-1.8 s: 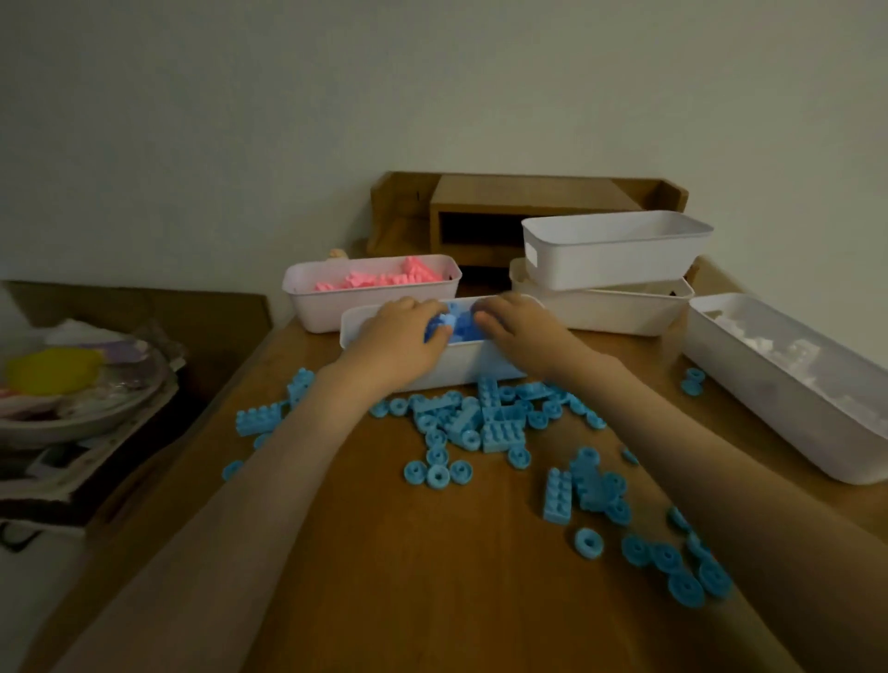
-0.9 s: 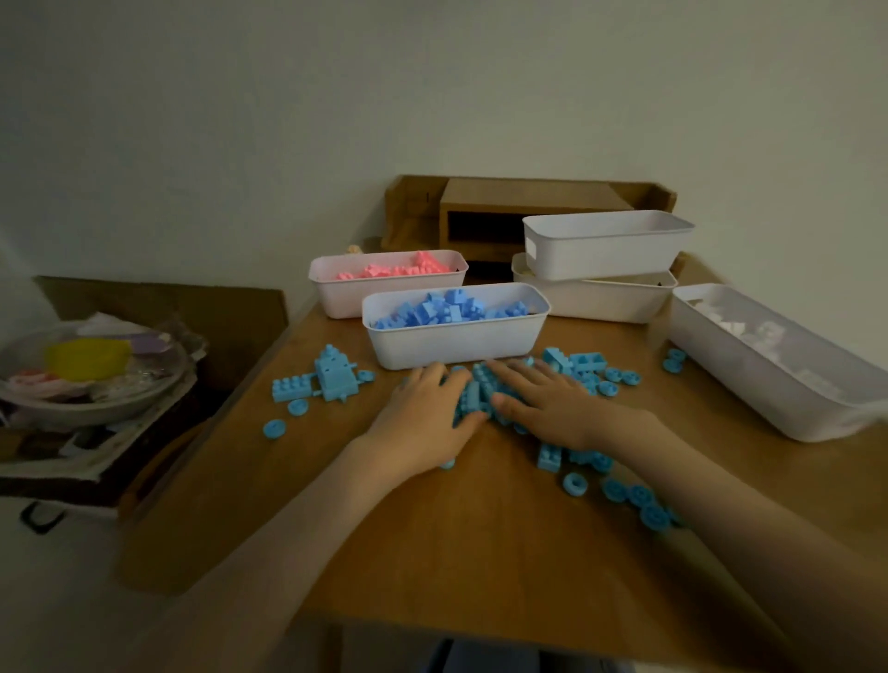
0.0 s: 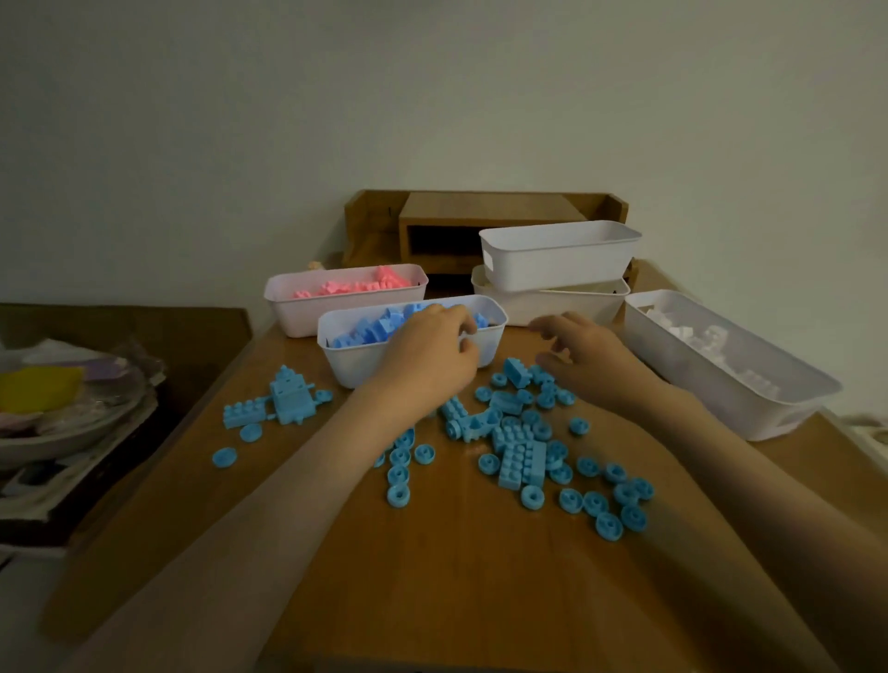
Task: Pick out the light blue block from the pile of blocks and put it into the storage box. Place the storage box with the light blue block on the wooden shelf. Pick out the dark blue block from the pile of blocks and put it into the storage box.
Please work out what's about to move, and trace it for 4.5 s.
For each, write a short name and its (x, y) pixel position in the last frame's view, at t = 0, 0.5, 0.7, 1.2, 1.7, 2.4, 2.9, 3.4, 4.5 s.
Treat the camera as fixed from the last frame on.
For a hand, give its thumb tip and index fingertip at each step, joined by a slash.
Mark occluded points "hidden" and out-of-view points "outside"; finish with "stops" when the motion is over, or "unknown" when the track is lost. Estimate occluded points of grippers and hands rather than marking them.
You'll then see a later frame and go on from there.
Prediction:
white plastic storage box with handle slots: (559, 254) (565, 248) (564, 247) (559, 268) (538, 310) (536, 304) (635, 354) (658, 386) (658, 386)
first handful of light blue blocks: hidden hidden hidden hidden hidden hidden hidden (559, 452) (557, 372)
handful of light blue bricks and wheels: hidden hidden hidden hidden hidden hidden hidden (508, 446) (484, 417)
left hand: (465, 329)/(473, 317) (506, 281)/(508, 244) (507, 293)/(510, 254) (532, 321)/(500, 221) (528, 334)/(511, 342) (530, 334)/(508, 337) (658, 380)/(629, 357) (543, 467)/(521, 398) (497, 404)/(481, 395)
right hand: (536, 350)/(526, 323) (550, 273)/(558, 243) (544, 282)/(547, 248) (612, 288)/(598, 273) (607, 384)/(622, 347) (540, 405)/(510, 358) (662, 339)/(651, 330) (553, 463)/(543, 399) (563, 375)/(567, 371)

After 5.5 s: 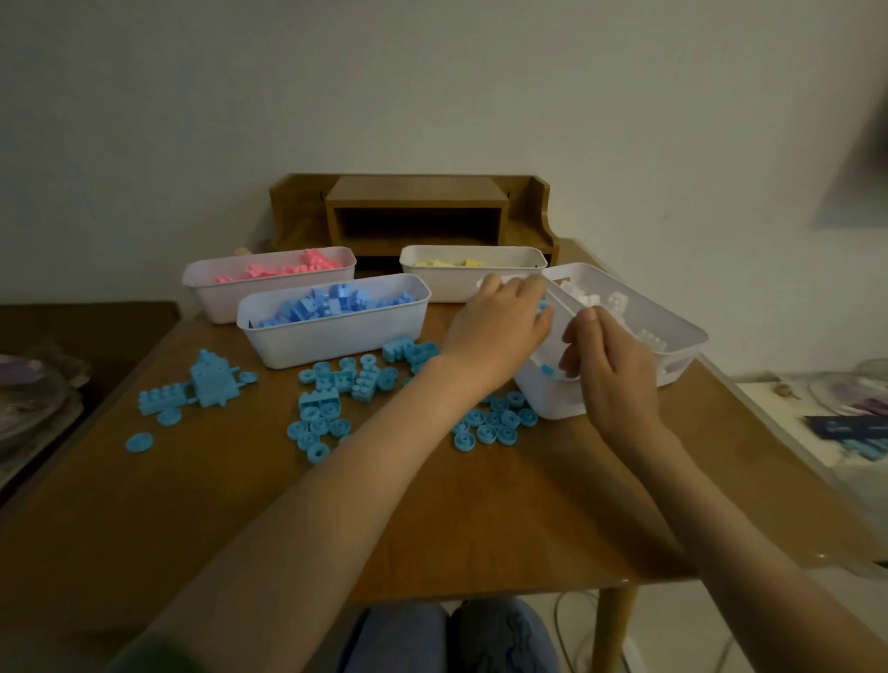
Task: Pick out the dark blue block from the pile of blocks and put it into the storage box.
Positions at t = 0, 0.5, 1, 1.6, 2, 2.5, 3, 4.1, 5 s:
handful of light blue bricks and wheels: (541, 305) (543, 360) hidden hidden hidden hidden hidden hidden hidden
handful of light blue bricks and wheels: hidden hidden hidden hidden hidden hidden hidden (446, 393) (401, 409)
left hand: (551, 298)/(542, 286) (534, 330)/(537, 299) (449, 415)/(429, 370) (437, 402)/(434, 380) (436, 398)/(433, 378) (443, 401)/(440, 378) (449, 358)/(446, 353) (470, 412)/(447, 343) (423, 401)/(406, 370)
right hand: (590, 309)/(564, 344) (571, 326)/(560, 327) (452, 411)/(460, 375) (445, 392)/(461, 392) (447, 391)/(469, 400) (487, 307)/(499, 330) (516, 301)/(537, 333) (470, 415)/(479, 362) (439, 411)/(429, 375)

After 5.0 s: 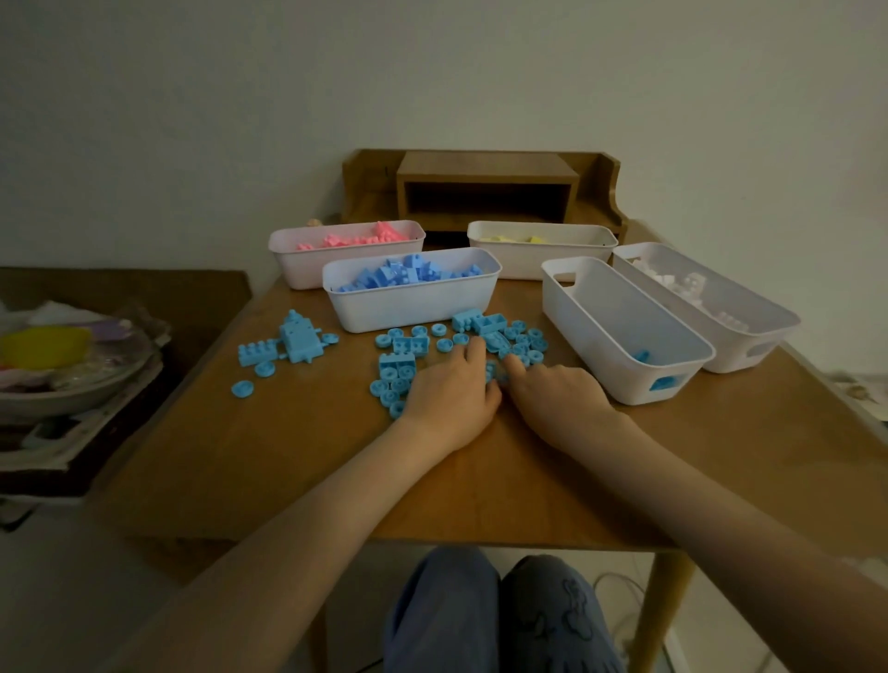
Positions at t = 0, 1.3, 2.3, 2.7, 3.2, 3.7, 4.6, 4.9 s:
white plastic storage box with handle slots: (623, 329) (623, 329) (623, 329) (622, 338) (635, 314) (628, 336) stops
handful of light blue bricks and wheels: (488, 370) (618, 262) (630, 353) hidden hidden hidden hidden hidden
handful of light blue bricks and wheels: hidden hidden (500, 329) (500, 329) (500, 329) (500, 329) (469, 348) (476, 357)
handful of light blue bricks and wheels: (395, 372) (395, 372) (395, 372) (395, 372) (395, 372) (407, 364) (427, 349) (428, 343)
left hand: (497, 369)/(480, 339) (616, 264)/(584, 250) (634, 311)/(625, 316) (595, 333)/(568, 304) (599, 299)/(585, 295) (477, 364)/(433, 319) (435, 339)/(413, 330) (434, 332)/(416, 336)
right hand: (512, 380)/(501, 345) (627, 284)/(615, 289) (671, 277)/(647, 324) (622, 338)/(592, 318) (612, 354)/(600, 320) (490, 386)/(487, 330) (457, 360)/(460, 324) (456, 357)/(463, 346)

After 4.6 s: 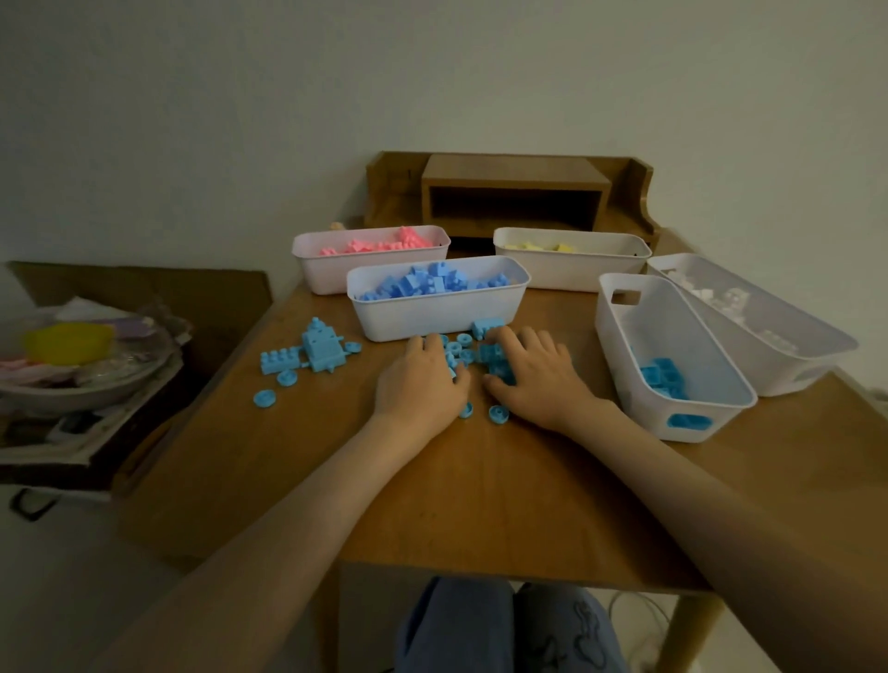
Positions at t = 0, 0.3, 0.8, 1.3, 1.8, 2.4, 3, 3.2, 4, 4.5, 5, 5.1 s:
handful of light blue bricks and wheels: (495, 361) (503, 371) (543, 328) (660, 358) hidden hidden hidden hidden hidden hidden hidden hidden
handful of light blue bricks and wheels: (452, 361) (453, 356) (484, 328) (584, 262) (685, 285) hidden hidden hidden hidden hidden hidden hidden
left hand: (462, 351)/(438, 341) (461, 344)/(441, 348) (500, 314)/(483, 324) (597, 248)/(598, 268) (707, 276)/(681, 293) (542, 407)/(531, 342) (483, 409)/(480, 404) (486, 410)/(470, 395) (487, 385)/(467, 408) (567, 323)/(547, 358) (692, 307)/(684, 333) (681, 323)/(667, 345)
right hand: (484, 373)/(487, 336) (482, 370)/(489, 358) (519, 310)/(535, 326) (668, 269)/(641, 306) (743, 253)/(685, 286) (558, 361)/(552, 309) (510, 395)/(526, 392) (515, 390)/(539, 397) (631, 303)/(652, 331) (648, 309)/(640, 318) (702, 326)/(678, 335) (706, 331)/(682, 335)

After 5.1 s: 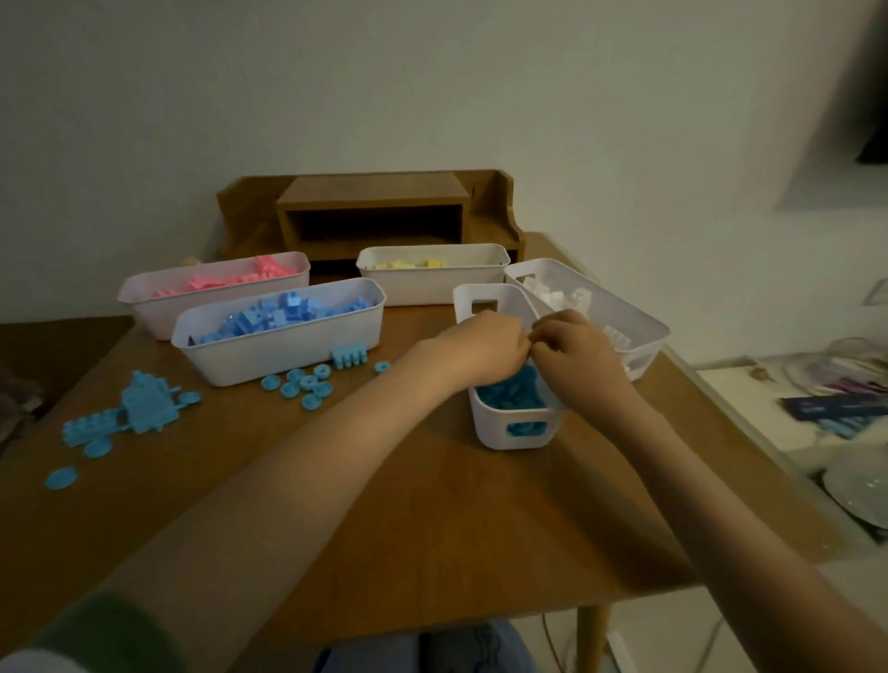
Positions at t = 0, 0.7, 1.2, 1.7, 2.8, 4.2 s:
left hand: (518, 330)/(512, 353) (372, 441)/(349, 370) (355, 407)/(350, 393) (324, 397)/(316, 387) (464, 280)/(459, 272) (121, 433)/(107, 405)
right hand: (539, 336)/(524, 342) (358, 396)/(372, 339) (350, 392)/(352, 384) (356, 395)/(356, 374) (535, 300)/(505, 301) (132, 410)/(105, 364)

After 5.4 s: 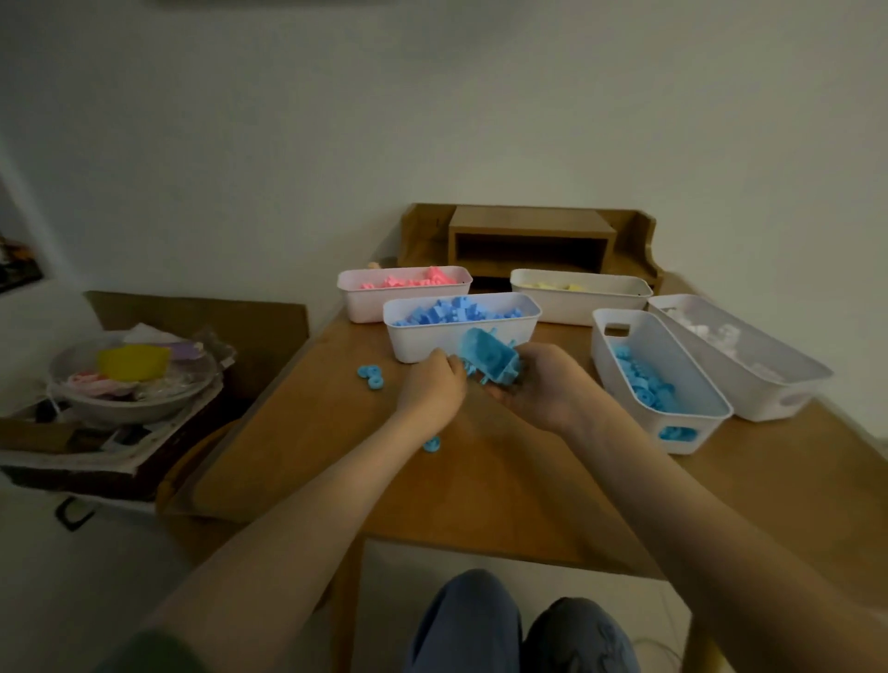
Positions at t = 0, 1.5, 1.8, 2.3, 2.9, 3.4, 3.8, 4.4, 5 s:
large light blue block with pegs: (488, 355) (649, 373) (649, 373) (649, 373) (649, 373) (649, 373) hidden hidden hidden
small light blue brick with loose wheels: (505, 356) (505, 356) (505, 356) (475, 368) (423, 372) (505, 341) (583, 312) hidden hidden
left hand: (451, 351)/(451, 374) (524, 400)/(523, 350) (422, 405)/(404, 364) (408, 365)/(400, 355) (405, 363)/(389, 376) (404, 365)/(395, 374) (519, 329)/(510, 347) (639, 325)/(631, 331) (673, 377)/(660, 334)
right hand: (504, 353)/(492, 352) (521, 372)/(519, 334) (456, 398)/(466, 360) (453, 373)/(476, 349) (410, 369)/(416, 357) (443, 368)/(449, 372) (565, 296)/(568, 308) (648, 328)/(636, 332) (676, 320)/(653, 313)

